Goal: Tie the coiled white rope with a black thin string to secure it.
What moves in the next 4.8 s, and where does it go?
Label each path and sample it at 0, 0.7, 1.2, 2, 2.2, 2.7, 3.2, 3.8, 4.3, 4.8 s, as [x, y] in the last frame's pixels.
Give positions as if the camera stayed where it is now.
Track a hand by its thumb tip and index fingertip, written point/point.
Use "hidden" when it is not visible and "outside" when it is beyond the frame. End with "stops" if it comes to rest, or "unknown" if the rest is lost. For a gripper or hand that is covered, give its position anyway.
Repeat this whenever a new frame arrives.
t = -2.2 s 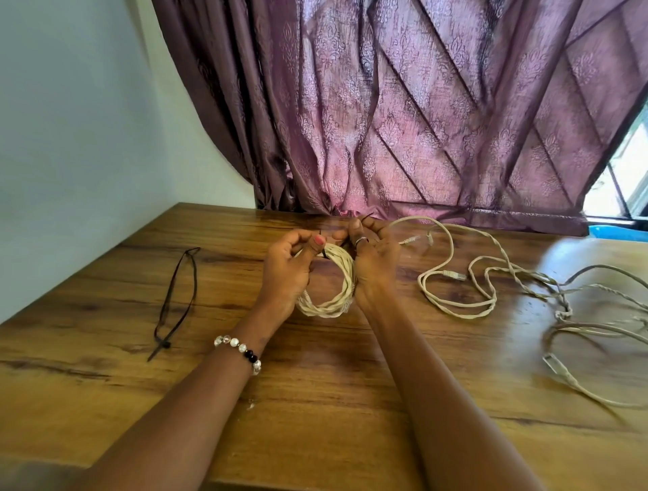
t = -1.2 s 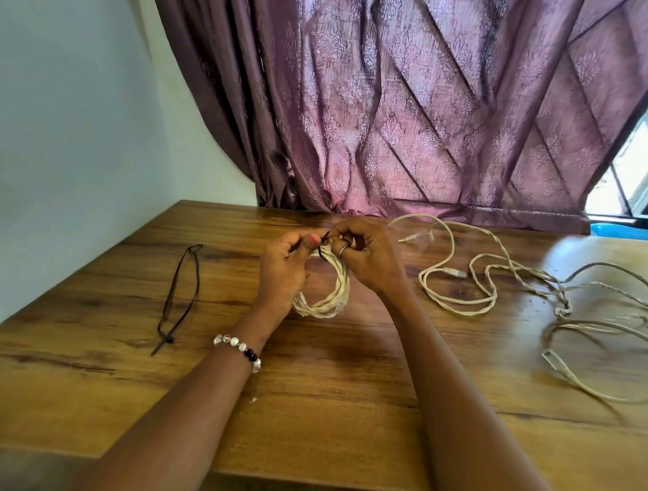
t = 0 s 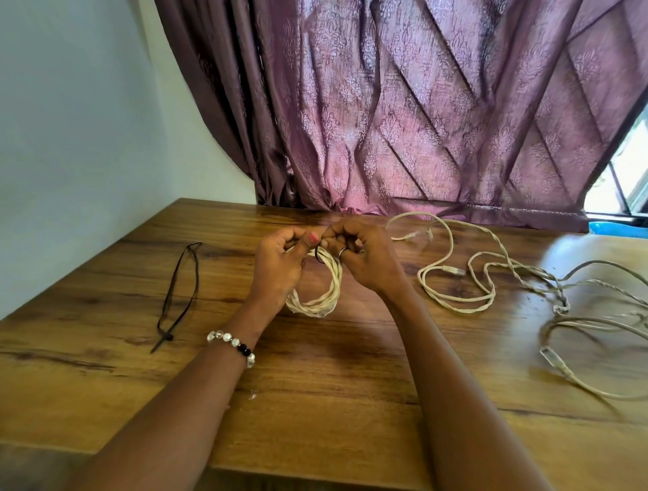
coiled white rope: [316, 284] [320, 278] [321, 277] [323, 280] [324, 284] [324, 284] [323, 286] [340, 289] [349, 293] [345, 298]
thin black tie string: [317, 250] [327, 244] [326, 247] [325, 251] [324, 251] [321, 246] [319, 249] [339, 249] [356, 232] [348, 244]
left hand: [319, 232]/[321, 237] [324, 237]/[330, 231] [328, 241]/[328, 231] [320, 239]/[322, 237] [318, 234]/[323, 237] [308, 228]/[312, 230] [305, 224]/[303, 221] [343, 232]/[343, 223] [350, 242]/[357, 249] [348, 249]/[348, 262]
right hand: [325, 241]/[325, 239] [332, 242]/[332, 235] [330, 245]/[329, 235] [329, 249]/[326, 228] [326, 250]/[325, 234] [325, 241]/[320, 249] [319, 238]/[315, 233] [335, 226]/[331, 219] [353, 224]/[348, 225] [352, 230]/[345, 233]

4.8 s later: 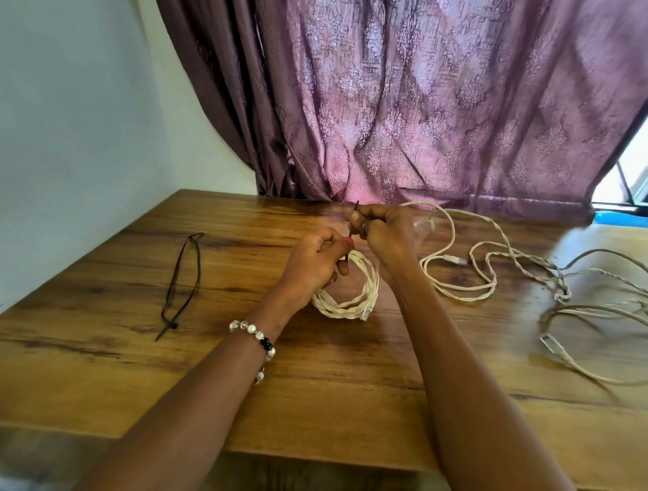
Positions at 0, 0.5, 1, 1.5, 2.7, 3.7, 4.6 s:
coiled white rope: [347, 286] [355, 282] [351, 280] [349, 277] [324, 258] [330, 260] [330, 269]
thin black tie string: [350, 233] [366, 231] [366, 238] [361, 228] [328, 235] [336, 226] [334, 236]
left hand: [350, 238]/[350, 251] [366, 236]/[360, 252] [366, 248]/[362, 250] [355, 235]/[355, 244] [330, 233]/[324, 220] [335, 228]/[335, 218] [333, 246]/[335, 222]
right hand: [354, 219]/[347, 222] [369, 215]/[362, 215] [376, 224]/[366, 216] [366, 202]/[357, 208] [347, 222]/[333, 224] [342, 224]/[349, 217] [342, 246]/[342, 233]

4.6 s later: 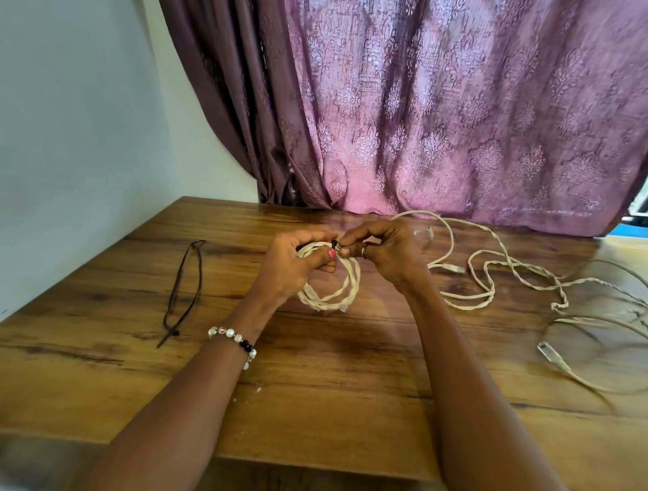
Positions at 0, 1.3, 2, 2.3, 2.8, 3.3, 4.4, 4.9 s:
right hand: [342, 254]/[342, 241] [357, 242]/[345, 228] [363, 246]/[353, 221] [347, 247]/[354, 224] [356, 244]/[351, 219] [368, 245]/[351, 222] [362, 243]/[344, 227] [366, 248]/[348, 224]

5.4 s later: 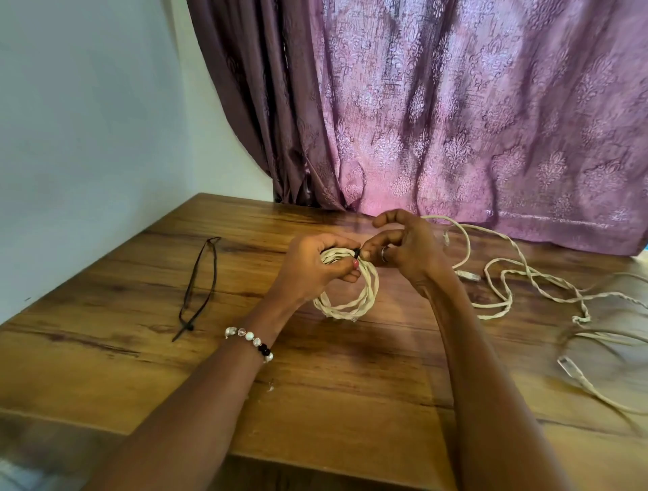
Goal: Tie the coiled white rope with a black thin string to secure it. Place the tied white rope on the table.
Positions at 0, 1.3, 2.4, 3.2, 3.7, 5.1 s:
coiled white rope: [347, 284] [350, 281] [341, 266] [344, 276] [356, 271] outside
thin black tie string: [356, 252] [359, 249] [344, 234] [339, 242] [353, 240] outside
left hand: [356, 263]/[360, 246] [357, 258]/[361, 234] [334, 233]/[342, 228] [328, 239]/[341, 242] [341, 236]/[344, 233] outside
right hand: [369, 255]/[374, 227] [362, 244]/[350, 249] [352, 246]/[349, 224] [353, 249]/[342, 233] [370, 274]/[372, 256] outside

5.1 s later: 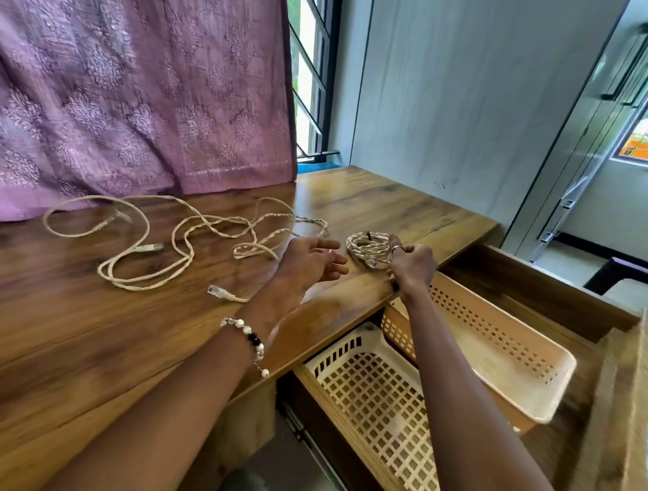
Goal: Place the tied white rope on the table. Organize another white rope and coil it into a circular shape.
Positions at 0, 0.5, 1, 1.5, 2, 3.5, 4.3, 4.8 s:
smooth white cable: [265, 218] [257, 218] [181, 229] [67, 223] [71, 277] [41, 138] [46, 110] [92, 148]
left hand: [327, 259]/[336, 251] [155, 210]/[167, 210] [38, 263]/[51, 269] outside outside outside [1, 190]/outside [137, 205]/[153, 202]
right hand: [389, 234]/[391, 256] [247, 217]/[253, 221] [169, 224]/[165, 225] [23, 171]/outside [108, 235]/[114, 224] [171, 228]/[159, 232] [46, 73]/[25, 78] [2, 35]/outside

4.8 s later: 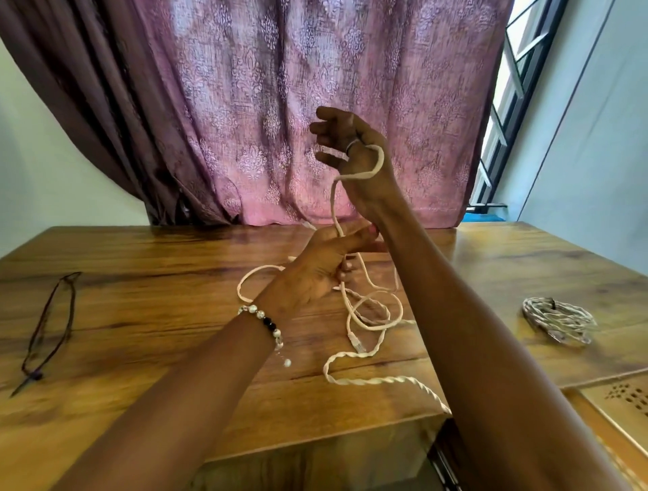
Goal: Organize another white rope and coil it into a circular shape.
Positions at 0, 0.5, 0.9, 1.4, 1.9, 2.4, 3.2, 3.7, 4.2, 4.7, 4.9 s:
smooth white cable: [339, 187] [311, 215] [217, 195] [200, 249] [202, 265] [199, 270] [208, 261] [256, 254] [221, 268] [195, 247] [190, 261]
twisted white cable: [349, 381] [349, 381] [351, 372] [323, 332] [335, 342] [341, 325] [331, 310] stops
left hand: [378, 234]/[376, 233] [315, 213]/[320, 214] [211, 176]/[206, 181] [205, 221]/[194, 236] [201, 232]/[193, 248] [200, 235]/[192, 250] [182, 239]/[179, 258] [255, 253]/[252, 231] [214, 204]/[225, 217] [136, 197]/[160, 191] [145, 205]/[157, 196]
right hand: [344, 122]/[320, 118] [345, 184]/[358, 158] [345, 306]/[342, 293] [375, 250]/[377, 242] [304, 295]/[293, 282] [346, 261]/[347, 255] [252, 251]/[250, 244] [272, 237]/[266, 233] [230, 256]/[214, 230] [203, 283]/[214, 268] [206, 273]/[210, 269]

